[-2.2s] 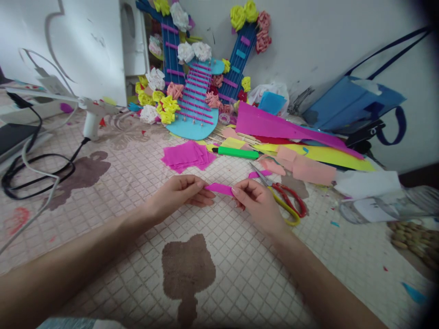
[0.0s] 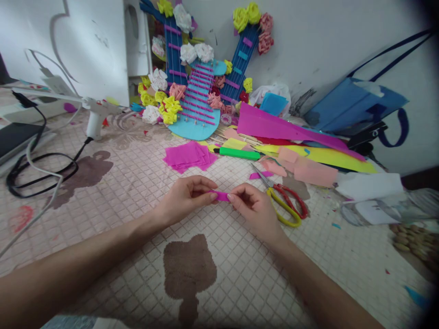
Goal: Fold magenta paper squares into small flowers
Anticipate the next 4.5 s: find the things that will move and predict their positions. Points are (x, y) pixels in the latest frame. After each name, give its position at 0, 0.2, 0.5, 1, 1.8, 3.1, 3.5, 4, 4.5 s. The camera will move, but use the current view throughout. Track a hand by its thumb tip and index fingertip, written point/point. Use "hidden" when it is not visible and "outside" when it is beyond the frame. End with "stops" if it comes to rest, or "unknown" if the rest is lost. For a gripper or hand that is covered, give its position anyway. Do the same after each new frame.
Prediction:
folded magenta paper strip: (220, 196) (220, 201) (220, 198) (218, 197) (231, 184) (262, 173) stops
scissors with yellow and red handles: (280, 196) (280, 196) (280, 196) (280, 196) (280, 196) (296, 190) (280, 197) (286, 199) (286, 199)
left hand: (220, 198)/(217, 189) (224, 201)/(222, 203) (217, 199)/(220, 199) (225, 205)/(224, 201) (224, 183)/(220, 188) (259, 174)/(255, 177) (253, 173)/(252, 172) (245, 180)/(245, 183) (238, 188)/(233, 194)
right hand: (230, 196)/(230, 200) (226, 200)/(226, 204) (228, 197)/(229, 199) (228, 199)/(225, 199) (273, 180)/(266, 180) (294, 197)/(309, 194) (280, 200)/(288, 197) (280, 188)/(281, 197) (232, 185)/(230, 200)

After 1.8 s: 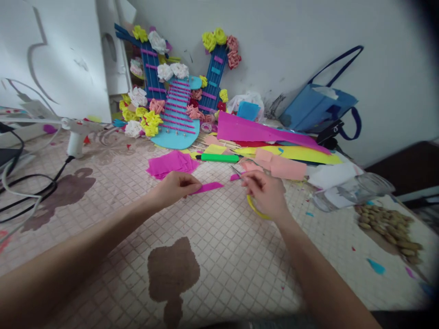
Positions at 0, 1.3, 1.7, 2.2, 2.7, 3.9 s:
folded magenta paper strip: (209, 186) (241, 174) (242, 174) (238, 176) stops
scissors with yellow and red handles: (255, 196) (269, 186) (257, 194) stops
left hand: (203, 187)/(200, 192) (238, 175)/(235, 179) (234, 175)/(233, 174) (223, 182)/(224, 185) (213, 190)/(210, 195) (209, 201)/(214, 205)
right hand: (247, 179)/(242, 180) (269, 192)/(280, 189) (258, 197)/(265, 194) (254, 186)/(254, 193) (207, 187)/(209, 201) (210, 203)/(218, 222)

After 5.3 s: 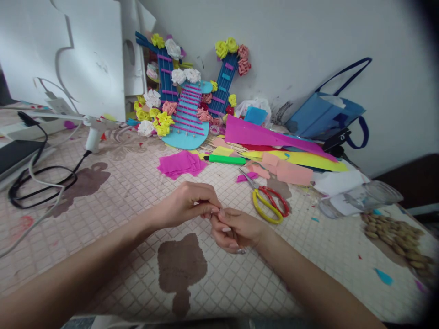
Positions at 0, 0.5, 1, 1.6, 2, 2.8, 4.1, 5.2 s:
peach paper piece: (258, 170) (258, 170) (258, 170) (258, 170) (258, 170) (258, 170) (267, 168) (279, 140)
left hand: (220, 209)/(217, 217) (222, 215)/(217, 218) (221, 206)/(220, 209) (218, 200)/(217, 207) (216, 199)/(221, 200) (202, 186)/(201, 202) (212, 203)/(216, 205) (214, 209)/(219, 212)
right hand: (218, 210)/(225, 230) (217, 213)/(225, 233) (216, 207)/(224, 226) (216, 204)/(223, 224) (219, 197)/(222, 217) (219, 197)/(223, 217) (265, 173)/(270, 174) (279, 144)/(280, 147)

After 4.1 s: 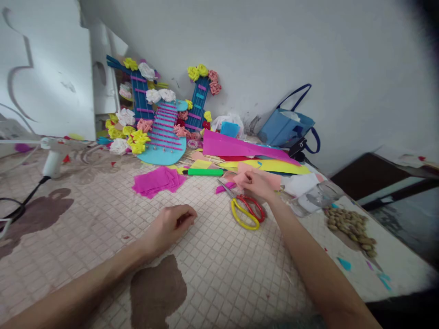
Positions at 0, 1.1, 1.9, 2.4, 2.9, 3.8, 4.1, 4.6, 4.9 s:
peach paper piece: (242, 177) (250, 151) (234, 175) stops
creased magenta paper square: hidden hidden hidden hidden (151, 184) (180, 220) (178, 229) stops
flat magenta paper square: hidden hidden hidden hidden (159, 178) (176, 201) stops
left hand: (191, 218)/(195, 220) (193, 224)/(198, 227) (186, 212)/(190, 215) (148, 190)/(154, 181) (144, 181)/(148, 182) (166, 226)/(170, 228) (163, 232)/(176, 226) (168, 237)/(174, 241) (174, 232)/(179, 233)
right hand: (241, 182)/(246, 183) (250, 155)/(251, 157) (249, 178)/(243, 180) (187, 232)/(186, 238) (186, 228)/(185, 234) (192, 229)/(186, 230) (196, 237)/(185, 229) (188, 236)/(186, 240) (188, 236)/(185, 239)

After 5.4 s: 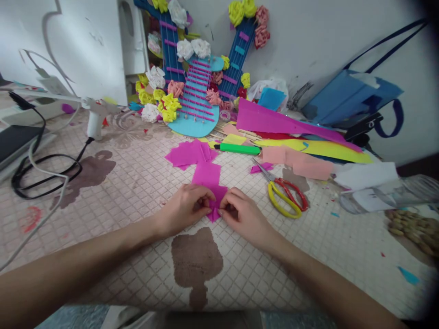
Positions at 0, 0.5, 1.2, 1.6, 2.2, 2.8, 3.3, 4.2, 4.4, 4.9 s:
creased magenta paper square: (215, 203) (215, 203) (215, 203) (215, 202) (215, 203) (218, 203) (219, 203) (217, 184) (217, 187) (217, 201)
left hand: (206, 207)/(213, 205) (207, 206)/(214, 205) (209, 206)/(211, 206) (212, 208)/(211, 212) (209, 213)/(212, 211) (212, 210)/(215, 212) (211, 212)/(215, 213) (213, 199)/(212, 174) (210, 194)/(207, 194) (215, 193)/(207, 201)
right hand: (223, 210)/(222, 213) (222, 210)/(221, 213) (223, 211)/(220, 211) (220, 213)/(218, 212) (217, 213)/(218, 212) (214, 216)/(219, 211) (233, 205)/(230, 204) (229, 188)/(234, 188) (229, 191)/(233, 187) (234, 197)/(226, 200)

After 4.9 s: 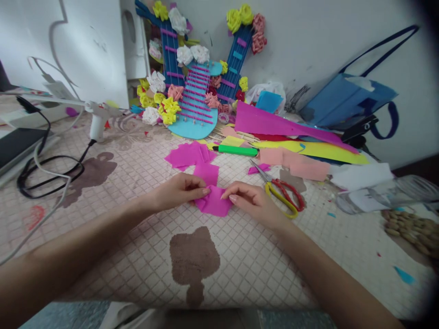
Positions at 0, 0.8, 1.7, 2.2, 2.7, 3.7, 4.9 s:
creased magenta paper square: (215, 201) (213, 210) (217, 205) (219, 206) stops
left hand: (212, 193)/(205, 201) (211, 194)/(208, 200) (204, 212)/(206, 216) (207, 213)/(212, 217) (212, 212)/(214, 216) (212, 216)/(218, 213) (215, 215)/(215, 215)
right hand: (231, 197)/(224, 200) (236, 206)/(222, 206) (230, 217)/(225, 211) (234, 212)/(231, 218) (235, 214)/(233, 218) (228, 217)/(230, 219) (228, 215)/(228, 219)

